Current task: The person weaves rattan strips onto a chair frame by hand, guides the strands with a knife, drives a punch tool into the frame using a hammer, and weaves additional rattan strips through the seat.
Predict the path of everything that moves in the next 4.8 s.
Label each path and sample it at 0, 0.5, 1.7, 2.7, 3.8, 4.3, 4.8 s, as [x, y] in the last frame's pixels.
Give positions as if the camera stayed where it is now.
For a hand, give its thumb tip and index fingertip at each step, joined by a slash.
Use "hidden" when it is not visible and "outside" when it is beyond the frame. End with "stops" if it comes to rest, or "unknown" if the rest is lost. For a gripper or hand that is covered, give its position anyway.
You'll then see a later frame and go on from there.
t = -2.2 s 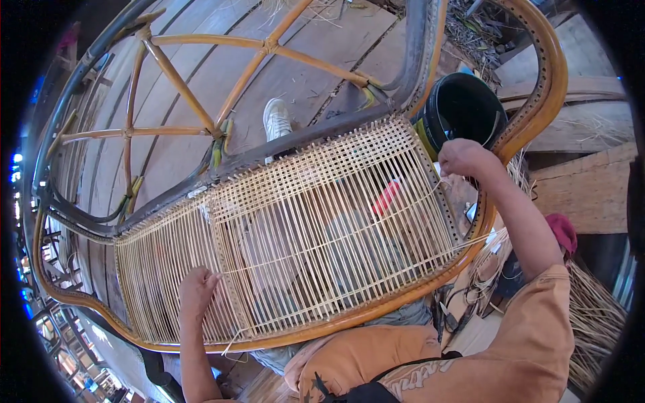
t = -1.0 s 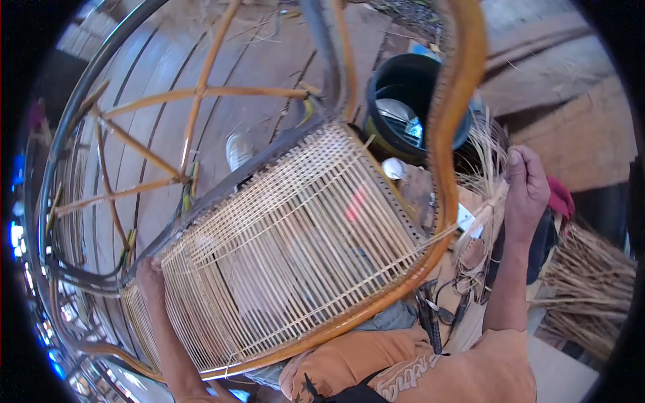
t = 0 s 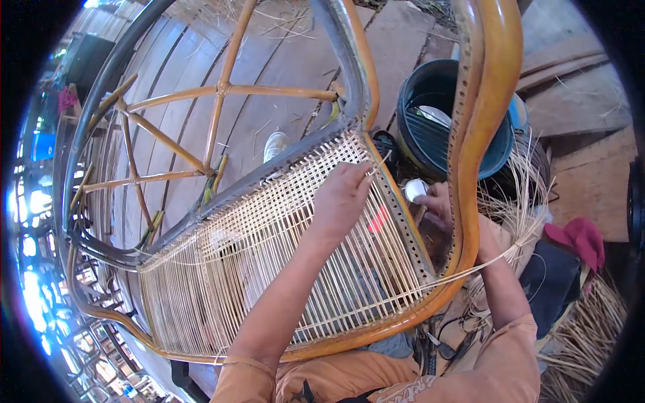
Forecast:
thin pale rattan strip: [267, 236] [269, 237] [264, 239] [267, 237] [261, 240] [257, 242] [256, 247]
small wooden glue stick: hidden [426, 190] [414, 155] [417, 155] [423, 192] hidden hidden
left hand: [369, 179]/[367, 167] [385, 172]/[380, 166] [382, 165]/[383, 166] [384, 167]/[385, 166] [364, 178]/[364, 174] [372, 177]/[373, 165] [210, 257]/[206, 250]
right hand: [425, 208]/[423, 200] [439, 190]/[435, 184] [433, 153]/[426, 148] [436, 154]/[429, 149] [426, 196]/[426, 193] [461, 189]/[458, 180] [405, 180]/[403, 169]

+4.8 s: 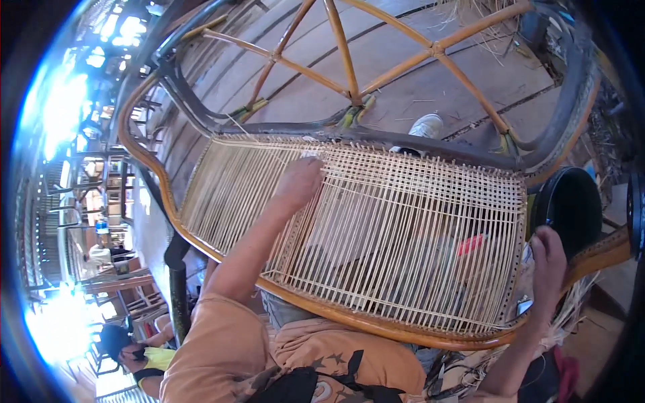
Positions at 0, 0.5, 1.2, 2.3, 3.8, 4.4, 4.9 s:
left hand: [321, 174]/[321, 165] [303, 188]/[299, 174] [316, 174]/[302, 182] [284, 165]/[285, 163] [242, 306]/[227, 267] [140, 344]/[102, 300] [362, 335]/[325, 160]
right hand: [537, 242]/[540, 233] [529, 219]/[531, 214] [535, 223]/[538, 223] [521, 223]/[527, 224] unknown

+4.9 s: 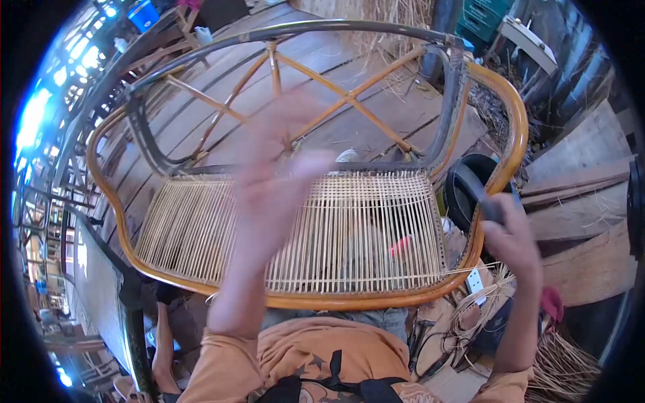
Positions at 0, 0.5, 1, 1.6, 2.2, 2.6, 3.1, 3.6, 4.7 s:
dark-handled knife: [484, 201] [426, 206] [420, 209] [432, 207] [434, 208] [442, 208] [446, 193] [421, 193] [393, 207]
left hand: [334, 169]/[314, 111] [393, 211]/[398, 173] [392, 210]/[400, 180] [403, 206]/[401, 181] [406, 205]/[399, 179] [433, 238]/[423, 211] [425, 244]/[416, 221] [401, 244]/[389, 222] [365, 226]/[362, 209]
right hand: [486, 223]/[489, 208] [434, 211]/[431, 203] [429, 217]/[427, 208] [440, 216]/[436, 201] [437, 217]/[437, 205] [445, 217]/[446, 203] [437, 209]/[442, 196] [424, 196]/[430, 193] [401, 215]/[399, 203]

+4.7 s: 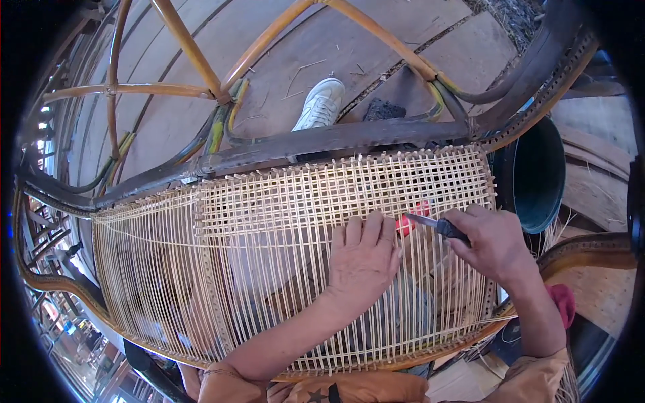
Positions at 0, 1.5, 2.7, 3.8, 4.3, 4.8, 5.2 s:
thin pale rattan strip: [262, 247] [273, 241] [245, 247] [238, 241] [232, 239] [256, 236] [259, 233]
dark-handled knife: [440, 226] [454, 270] [332, 285] [266, 267] [253, 243] [328, 280] [386, 258]
left hand: [391, 253]/[387, 224] [203, 242]/[192, 253] [205, 241]/[200, 248] [208, 236]/[201, 246] [208, 235]/[202, 245] [206, 237]/[203, 245] [202, 236]/[195, 248]
right hand: [453, 246]/[451, 221] [468, 263]/[477, 262] [347, 268]/[348, 237] [274, 269]/[286, 246] [268, 243]/[281, 225] [340, 258]/[346, 225] [403, 248]/[409, 213]

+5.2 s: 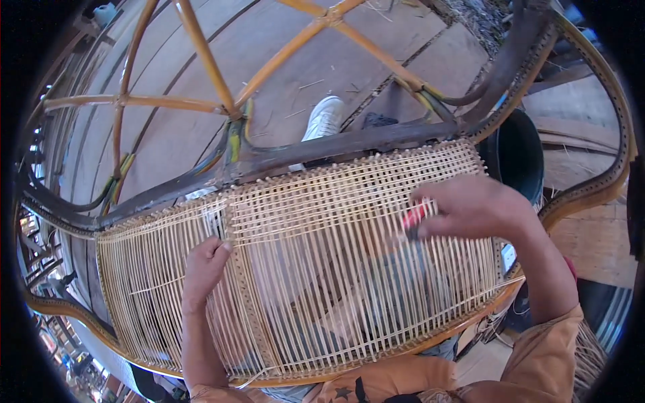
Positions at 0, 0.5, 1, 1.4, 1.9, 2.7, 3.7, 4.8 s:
thin pale rattan strip: [287, 236] [293, 233] [284, 238] [280, 238] [272, 242] [279, 237] [292, 233] [277, 234]
dark-handled knife: [411, 234] [446, 225] [358, 228] [325, 267] [325, 212] [301, 254] [309, 247] [297, 239]
left hand: [226, 245]/[217, 259] [225, 245]/[214, 259] [231, 244]/[224, 253] [233, 245]/[225, 254] [233, 246]/[227, 256] [261, 236]/[259, 234] [287, 238]/[251, 222] [272, 237]/[230, 224]
right hand: [426, 220]/[423, 196] [452, 203]/[454, 174] [371, 235]/[375, 210] [339, 248]/[332, 221] [345, 215]/[343, 197] [304, 264]/[314, 265] [309, 258]/[323, 259] [301, 251]/[316, 249]

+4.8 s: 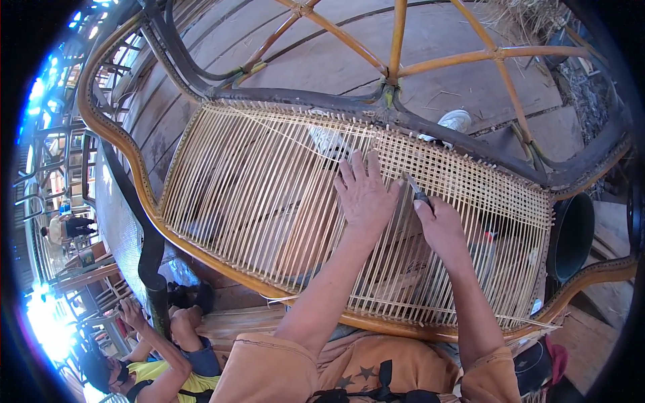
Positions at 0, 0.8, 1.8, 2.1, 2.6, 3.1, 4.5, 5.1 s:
thin pale rattan strip: [401, 181] [391, 174] [384, 178] [387, 176] [380, 175] [393, 179] [418, 176] [427, 193]
dark-handled knife: [418, 192] [408, 196] [394, 191] [395, 197] [395, 189] [400, 208] [484, 228] [485, 311]
left hand: [394, 182]/[369, 152] [376, 189]/[350, 162] [376, 180]/[358, 159] [374, 180]/[356, 160] [372, 181]/[358, 162] [362, 182]/[351, 160] [450, 196]/[451, 192] [477, 315]/[492, 282]
right hand: [420, 202]/[424, 210] [410, 205]/[411, 216] [394, 198]/[399, 207] [396, 206]/[401, 216] [395, 197]/[401, 206] [400, 219]/[408, 223] [488, 239]/[490, 237] [505, 314]/[505, 302]

